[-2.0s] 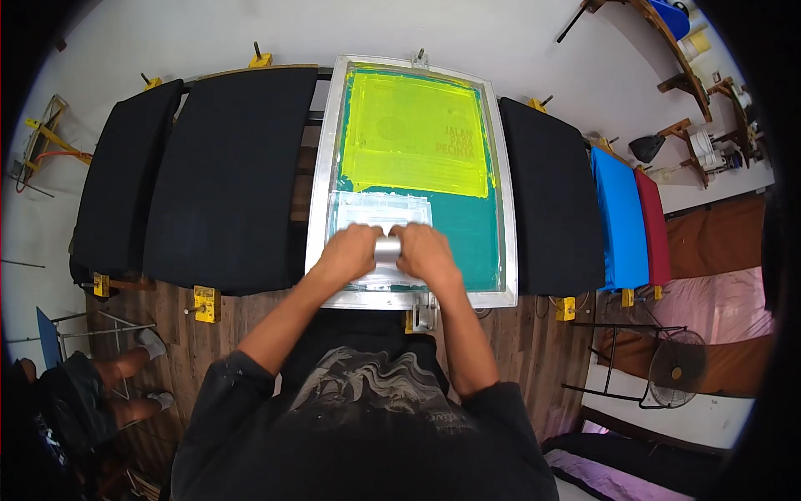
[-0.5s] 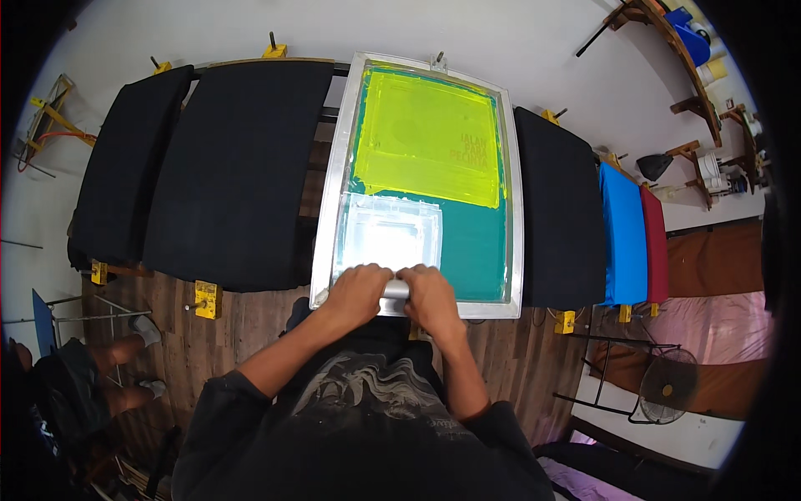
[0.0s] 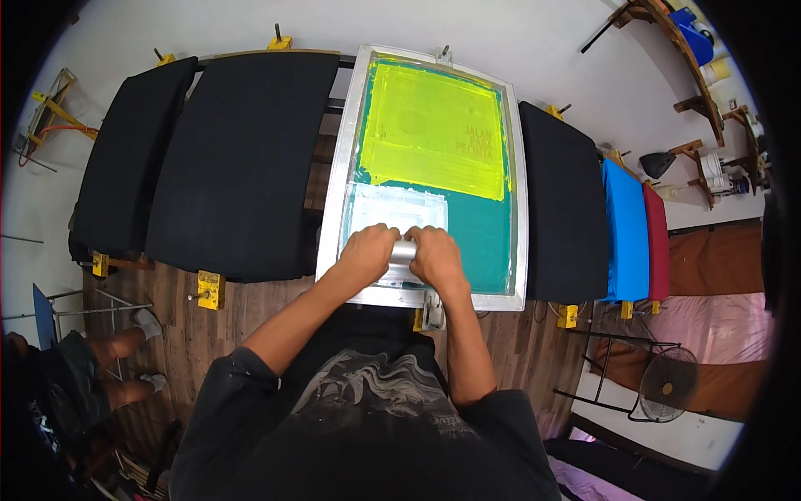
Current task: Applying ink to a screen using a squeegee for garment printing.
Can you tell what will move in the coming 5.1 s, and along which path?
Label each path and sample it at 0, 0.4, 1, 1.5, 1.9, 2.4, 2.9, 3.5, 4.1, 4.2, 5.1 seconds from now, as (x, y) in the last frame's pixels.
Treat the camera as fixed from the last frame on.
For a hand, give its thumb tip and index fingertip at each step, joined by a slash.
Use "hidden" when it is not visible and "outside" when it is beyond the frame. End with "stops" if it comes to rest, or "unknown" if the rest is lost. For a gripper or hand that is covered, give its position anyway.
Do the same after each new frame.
metal-handled squeegee: (402, 250) (403, 248) (401, 270) (403, 253) (398, 254) (384, 233) (412, 225) (411, 272) (379, 253) (378, 263) (404, 262)
left hand: (381, 250)/(393, 241) (380, 249)/(392, 243) (382, 269)/(391, 264) (385, 252)/(394, 242) (379, 254)/(389, 249) (367, 236)/(376, 226) (390, 235)/(398, 228) (391, 276)/(403, 265) (361, 258)/(384, 234) (357, 263)/(380, 245) (384, 263)/(402, 245)
right hand: (419, 256)/(411, 240) (419, 253)/(411, 242) (416, 275)/(410, 262) (420, 259)/(413, 241) (415, 260)/(408, 246) (401, 240)/(395, 225) (428, 238)/(420, 225) (426, 276)/(420, 260) (394, 259)/(394, 242) (392, 268)/(388, 247) (423, 273)/(410, 250)

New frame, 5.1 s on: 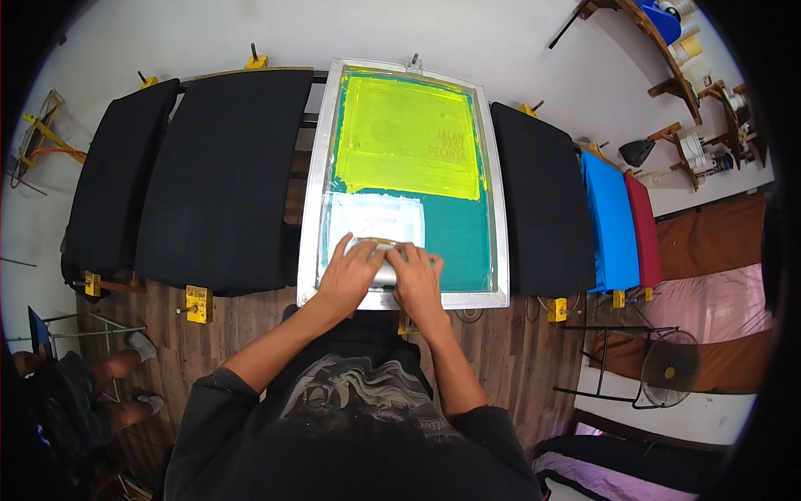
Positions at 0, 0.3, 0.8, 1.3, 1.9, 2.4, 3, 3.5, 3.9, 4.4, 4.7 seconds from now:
metal-handled squeegee: (383, 266) (376, 266) (377, 259) (372, 252) (367, 249) (364, 280) (361, 289) (362, 290) (363, 253) (372, 266) (381, 262)
left hand: (364, 268)/(380, 249) (355, 268)/(372, 251) (357, 258)/(374, 241) (351, 257)/(370, 236) (344, 262)/(367, 237) (341, 298)/(367, 265) (336, 308)/(362, 277) (337, 306)/(365, 276) (342, 260)/(368, 238) (348, 270)/(373, 248) (358, 269)/(377, 247)
right hand: (403, 276)/(388, 253) (396, 272)/(383, 256) (395, 259)/(384, 245) (390, 251)/(381, 240) (388, 255)/(381, 240) (381, 286)/(380, 268) (377, 296)/(375, 279) (377, 299)/(375, 278) (383, 262)/(379, 244) (393, 268)/(384, 252) (399, 269)/(391, 250)

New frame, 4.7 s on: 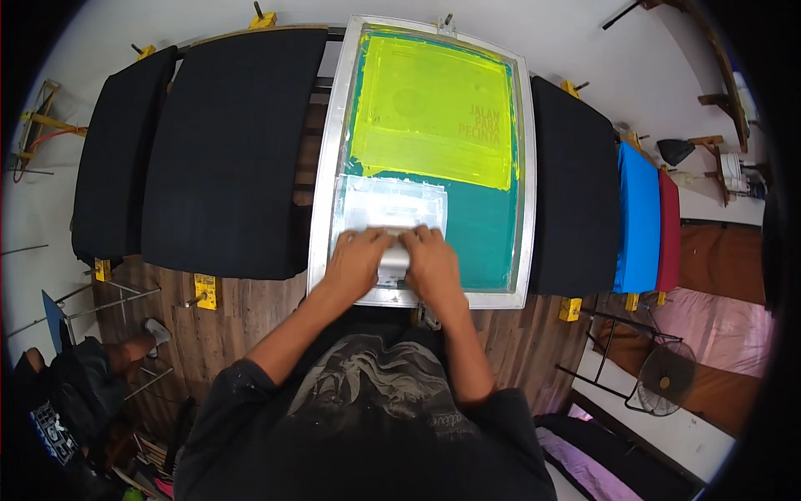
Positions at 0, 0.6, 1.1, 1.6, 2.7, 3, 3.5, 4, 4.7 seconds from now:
metal-handled squeegee: (394, 254) (403, 229) (394, 286) (395, 274) (393, 249) (389, 284) (391, 250) (384, 255) (383, 263)
left hand: (369, 260)/(391, 239) (381, 229)/(397, 220) (371, 286)/(391, 267) (372, 285)/(390, 258) (369, 253)/(389, 230) (364, 298)/(385, 270) (365, 258)/(386, 233) (358, 264)/(384, 234) (355, 278)/(382, 247)
right hand: (413, 263)/(405, 242) (419, 241)/(409, 218) (410, 294)/(398, 269) (412, 287)/(403, 261) (413, 262)/(404, 241) (407, 297)/(397, 271) (410, 253)/(401, 235) (402, 258)/(396, 238) (398, 270)/(394, 251)

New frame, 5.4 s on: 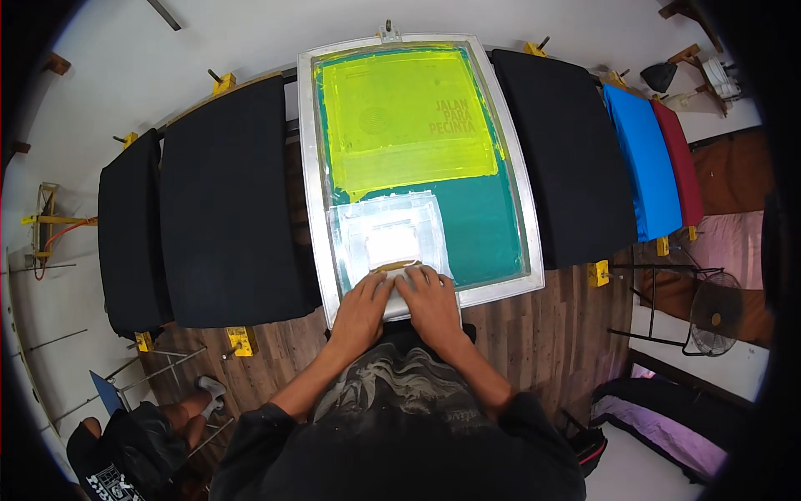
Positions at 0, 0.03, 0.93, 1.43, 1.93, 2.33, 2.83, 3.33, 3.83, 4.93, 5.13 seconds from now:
metal-handled squeegee: (396, 293) (395, 294) (397, 298) (390, 240) (401, 300) (398, 255) (405, 281) (405, 304) (403, 287) stops
left hand: (373, 310)/(389, 277) (373, 312)/(389, 280) (376, 315)/(391, 283) (370, 247)/(383, 227) (380, 308)/(391, 282) (374, 266)/(388, 242) (382, 294)/(395, 267) (380, 316)/(394, 286) (383, 303)/(395, 272) (380, 287)/(392, 262) (380, 295)/(393, 265)
right hand: (411, 296)/(402, 278) (411, 299)/(402, 281) (415, 301)/(402, 282) (414, 240)/(398, 226) (419, 294)/(407, 282) (418, 253)/(406, 242) (426, 288)/(411, 268) (423, 310)/(408, 287) (424, 297)/(407, 272) (423, 283)/(405, 261) (428, 287)/(408, 263)

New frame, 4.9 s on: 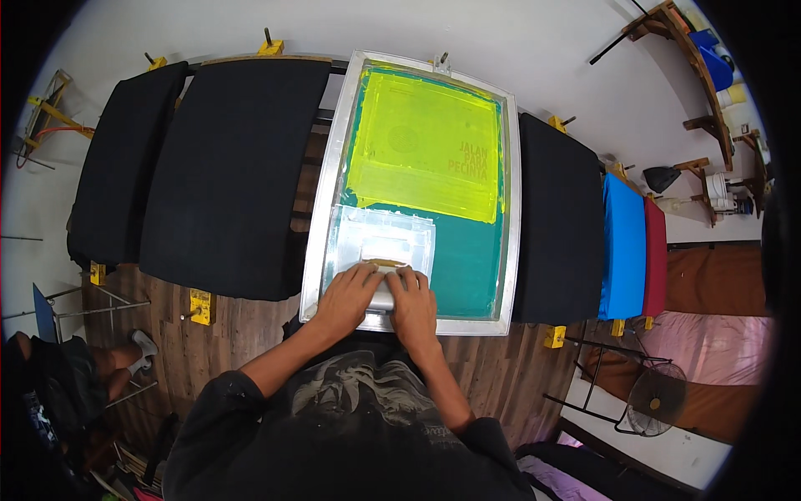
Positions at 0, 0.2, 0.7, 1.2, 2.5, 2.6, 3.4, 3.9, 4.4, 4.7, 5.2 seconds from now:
metal-handled squeegee: (383, 288) (383, 294) (380, 291) (379, 292) (374, 300) (372, 301) (376, 305) (378, 315) (390, 225) (387, 231) (380, 296)
left hand: (360, 294)/(378, 274) (358, 301)/(379, 276) (357, 298)/(378, 275) (353, 304)/(376, 278) (352, 313)/(374, 286) (351, 313)/(373, 285) (355, 316)/(376, 291) (357, 320)/(375, 298) (367, 231)/(377, 223) (366, 238)/(377, 230) (360, 297)/(373, 287)
right hand: (401, 301)/(391, 276) (405, 307)/(393, 279) (401, 305)/(389, 276) (400, 307)/(388, 280) (390, 308)/(386, 287) (388, 307)/(385, 287) (398, 319)/(388, 293) (397, 324)/(388, 298) (406, 237)/(395, 222) (404, 245)/(397, 232) (395, 302)/(390, 291)

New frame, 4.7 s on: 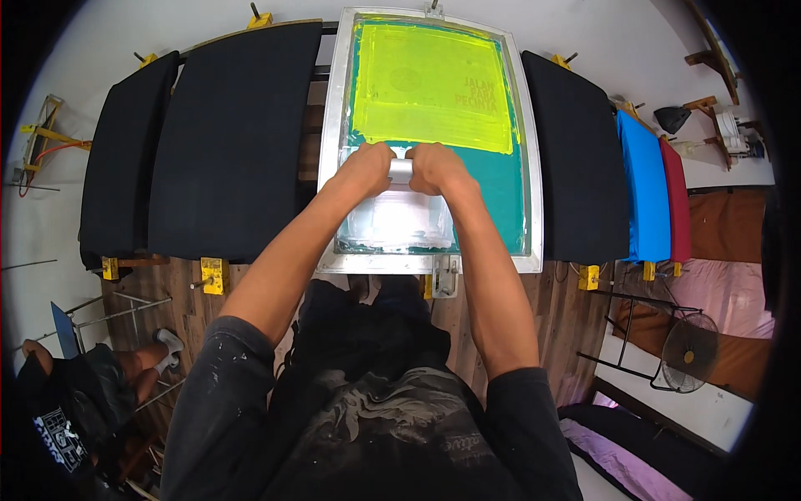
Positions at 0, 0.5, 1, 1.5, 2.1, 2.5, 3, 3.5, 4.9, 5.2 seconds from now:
metal-handled squeegee: (400, 169) (400, 237) (400, 205) (403, 171) (404, 197) (405, 244) (407, 239) stops
left hand: (379, 177)/(389, 169) (379, 239)/(392, 228) (381, 202)/(393, 192) (379, 179)/(390, 172) (384, 197)/(396, 183) (383, 243)/(397, 228) (380, 248)/(393, 227) (383, 253)/(397, 228) (383, 250)/(398, 227) (380, 242)/(397, 223)
right hand: (420, 181)/(412, 170) (417, 241)/(411, 231) (418, 204)/(410, 193) (421, 184)/(411, 170) (420, 199)/(412, 186) (423, 251)/(412, 227) (450, 276)/(470, 264) (443, 281)/(466, 276) (451, 288)/(471, 276) (421, 254)/(422, 216)

